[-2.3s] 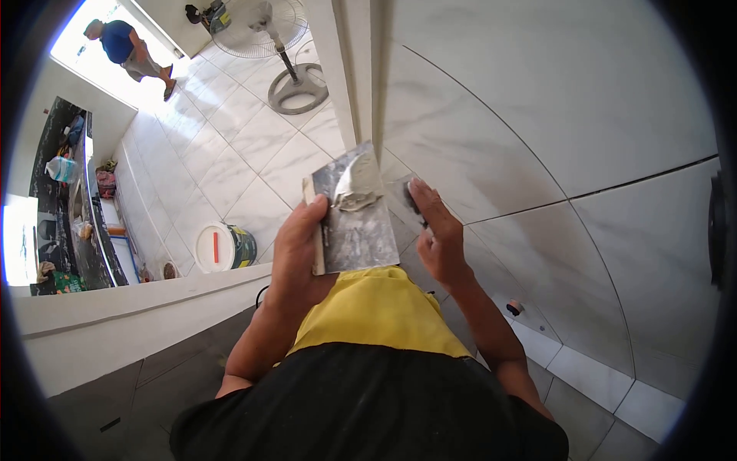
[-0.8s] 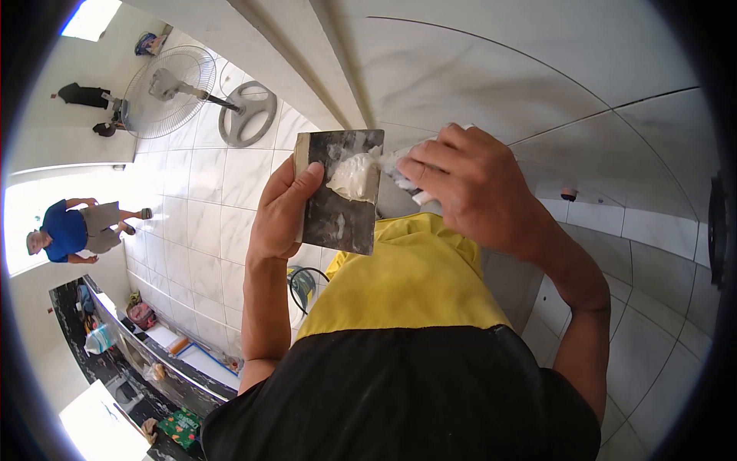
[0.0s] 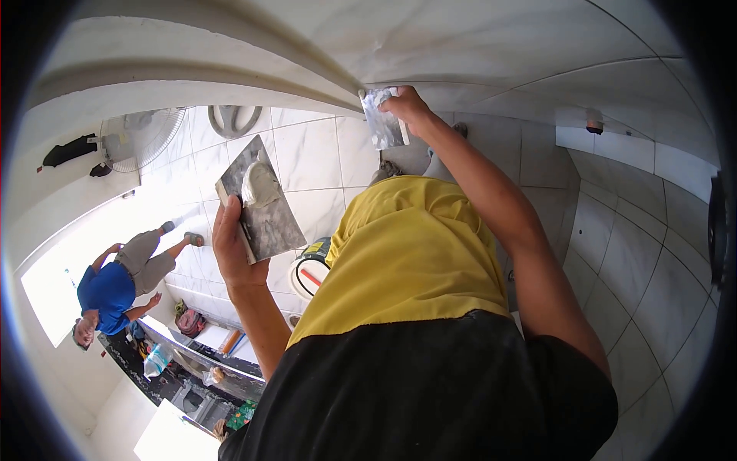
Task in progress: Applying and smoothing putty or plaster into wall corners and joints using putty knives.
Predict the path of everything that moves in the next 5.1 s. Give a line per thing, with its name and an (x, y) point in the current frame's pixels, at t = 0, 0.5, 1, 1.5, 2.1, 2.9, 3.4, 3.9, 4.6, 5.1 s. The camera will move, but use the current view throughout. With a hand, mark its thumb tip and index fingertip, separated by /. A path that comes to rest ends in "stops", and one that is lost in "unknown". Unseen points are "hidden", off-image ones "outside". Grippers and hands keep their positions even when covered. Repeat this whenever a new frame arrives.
wide metal putty knife with white handle: (383, 118) (375, 114) (366, 111) (349, 106) (382, 120) (373, 112) (362, 110) (349, 103) (390, 114) (372, 108)
right hand: (379, 108)/(374, 98) (371, 105)/(368, 95) (360, 98)/(359, 92) (339, 88)/(342, 84) (378, 105)/(374, 97) (366, 99)/(365, 91) (356, 92)/(356, 82) (334, 82)/(333, 74) (388, 96)/(383, 87) (366, 93)/(365, 83)

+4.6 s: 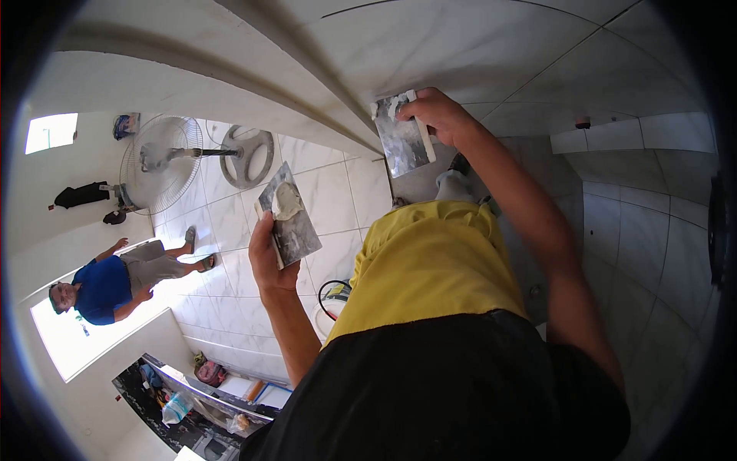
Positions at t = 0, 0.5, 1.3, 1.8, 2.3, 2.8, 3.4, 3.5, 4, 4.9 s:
wide metal putty knife with beige handle: (287, 217) (287, 218) (286, 218) (290, 215) (339, 195) (331, 194) (293, 209) (293, 215) (295, 224) (296, 225)
wide metal putty knife with white handle: (403, 133) (385, 134) (396, 140) (376, 125) (380, 160) (385, 161) (398, 146) (394, 144) (387, 139) (383, 130)
left hand: (265, 216)/(280, 200) (264, 218)/(279, 204) (266, 217)/(279, 203) (268, 214)/(282, 200) (320, 186)/(335, 174) (303, 175)/(323, 162) (272, 207)/(286, 191) (274, 214)/(287, 198) (277, 223)/(289, 208) (278, 225)/(289, 211)
right hand: (399, 116)/(394, 110) (378, 120)/(376, 113) (391, 123)/(388, 120) (369, 107)/(368, 104) (403, 182)/(367, 160) (423, 166)/(381, 156) (394, 130)/(388, 128) (391, 128)/(386, 126) (383, 122)/(380, 121) (375, 109)/(371, 106)

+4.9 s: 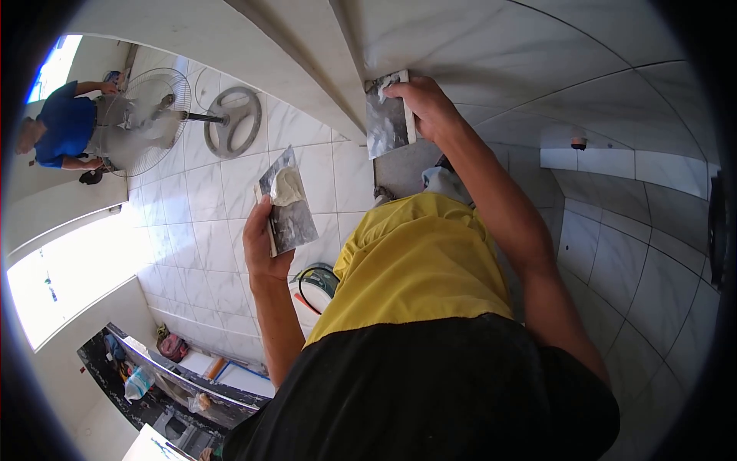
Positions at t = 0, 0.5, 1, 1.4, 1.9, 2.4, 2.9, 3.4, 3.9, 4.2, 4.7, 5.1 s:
wide metal putty knife with beige handle: (284, 202) (333, 179) (312, 147) (329, 173) (291, 188) (292, 191) (292, 193) stops
wide metal putty knife with white handle: (390, 114) (366, 155) (416, 196) (423, 169) (401, 119) (397, 106) (404, 95) (409, 123) (395, 116) (394, 113) (395, 108) (394, 100)
left hand: (265, 200)/(279, 186) (307, 173)/(321, 165) (289, 163)/(294, 140) (307, 175)/(317, 157) (276, 194)/(280, 174) (276, 195)/(283, 176) (276, 197)/(283, 179) (277, 198)/(284, 179) (268, 210)/(277, 190) unknown
right hand: (387, 90)/(382, 87) (394, 175)/(366, 156) (411, 156)/(399, 159) (422, 131)/(410, 136) (400, 100)/(396, 102) (399, 91)/(397, 90) (407, 80)/(411, 75) (409, 104)/(404, 107) (398, 104)/(394, 102) (398, 100)/(397, 98) (398, 93)/(394, 90) (398, 84)/(396, 82)

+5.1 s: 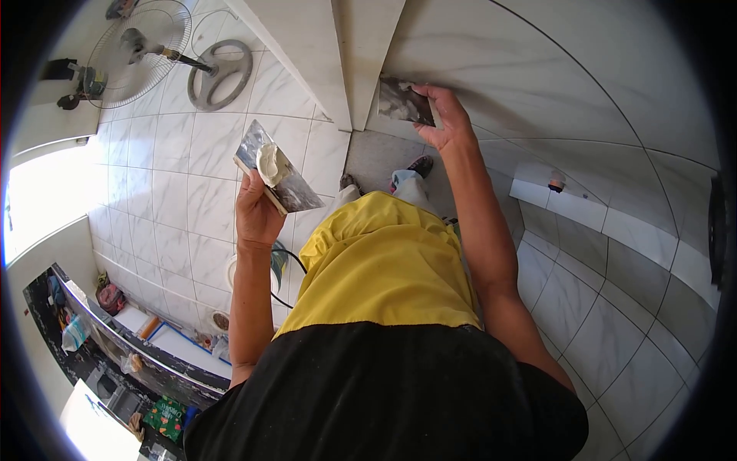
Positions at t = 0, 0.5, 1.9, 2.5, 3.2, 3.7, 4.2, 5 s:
wide metal putty knife with beige handle: (274, 172) (276, 172) (276, 172) (274, 174) (276, 172) (278, 170) (277, 170) (305, 178)
wide metal putty knife with white handle: (407, 100) (429, 108) (412, 117) (405, 106) (428, 84) (416, 99) (434, 81) (453, 115)
right hand: (416, 86)/(414, 83) (436, 89)/(431, 88) (420, 99)/(413, 99) (413, 92)/(412, 89) (438, 75)/(443, 75) (428, 84)/(429, 84) (449, 71)/(452, 69) (470, 95)/(459, 80)

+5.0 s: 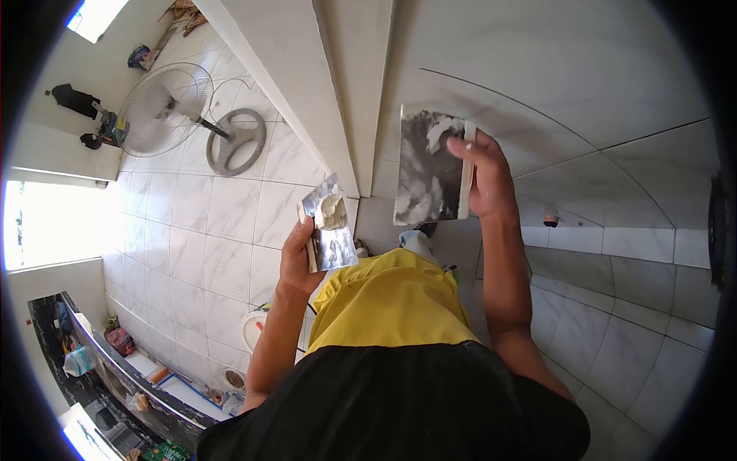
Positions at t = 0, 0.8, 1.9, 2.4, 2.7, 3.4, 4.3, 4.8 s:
wide metal putty knife with beige handle: (327, 225) (299, 222) (286, 225) (289, 223) (290, 223) (324, 231) (266, 226) (261, 230)
wide metal putty knife with white handle: (434, 165) (399, 185) (395, 173) (400, 166) (405, 160) (432, 182) (393, 188) (384, 186)
left hand: (309, 217)/(327, 206) (278, 214)/(295, 202) (265, 219)/(279, 207) (269, 217)/(285, 207) (271, 218)/(285, 206) (305, 222)/(323, 213) (247, 223)/(263, 206) (244, 228)/(257, 214)
right hand: (444, 149)/(436, 139) (403, 171)/(400, 169) (401, 158)/(397, 157) (406, 151)/(402, 148) (412, 143)/(408, 140) (437, 178)/(426, 163) (391, 180)/(392, 181) (383, 176)/(383, 176)

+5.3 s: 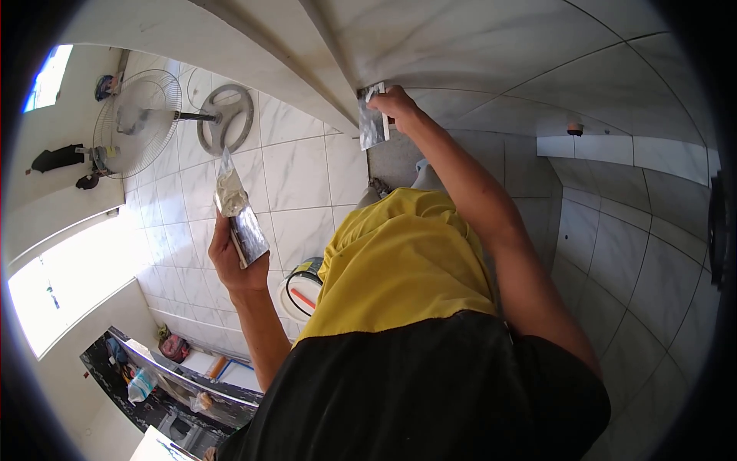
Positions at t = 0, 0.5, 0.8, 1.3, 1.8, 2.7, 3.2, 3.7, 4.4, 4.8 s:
wide metal putty knife with beige handle: (240, 210) (243, 208) (243, 205) (249, 204) (320, 207) (432, 158) (459, 185) (343, 211) (191, 184) (195, 172)
wide metal putty knife with white handle: (373, 115) (371, 111) (370, 105) (368, 92) (349, 162) (497, 167) (591, 118) (483, 121) (392, 116) (385, 112)
left hand: (221, 216)/(229, 195) (223, 210)/(233, 190) (224, 205)/(234, 185) (226, 203)/(239, 185) (290, 199)/(310, 183) (417, 203)/(408, 158) (435, 187)/(450, 172) (307, 224)/(330, 183) (173, 192)/(181, 162) (175, 178)/(187, 151)
right hand: (369, 106)/(370, 104) (366, 99)/(367, 97) (366, 91)/(364, 88) (362, 73)/(361, 71) (387, 171)/(358, 145) (518, 148)/(506, 146) (603, 140)/(590, 114) (492, 138)/(477, 119) (392, 101)/(391, 102) (387, 101)/(387, 100)

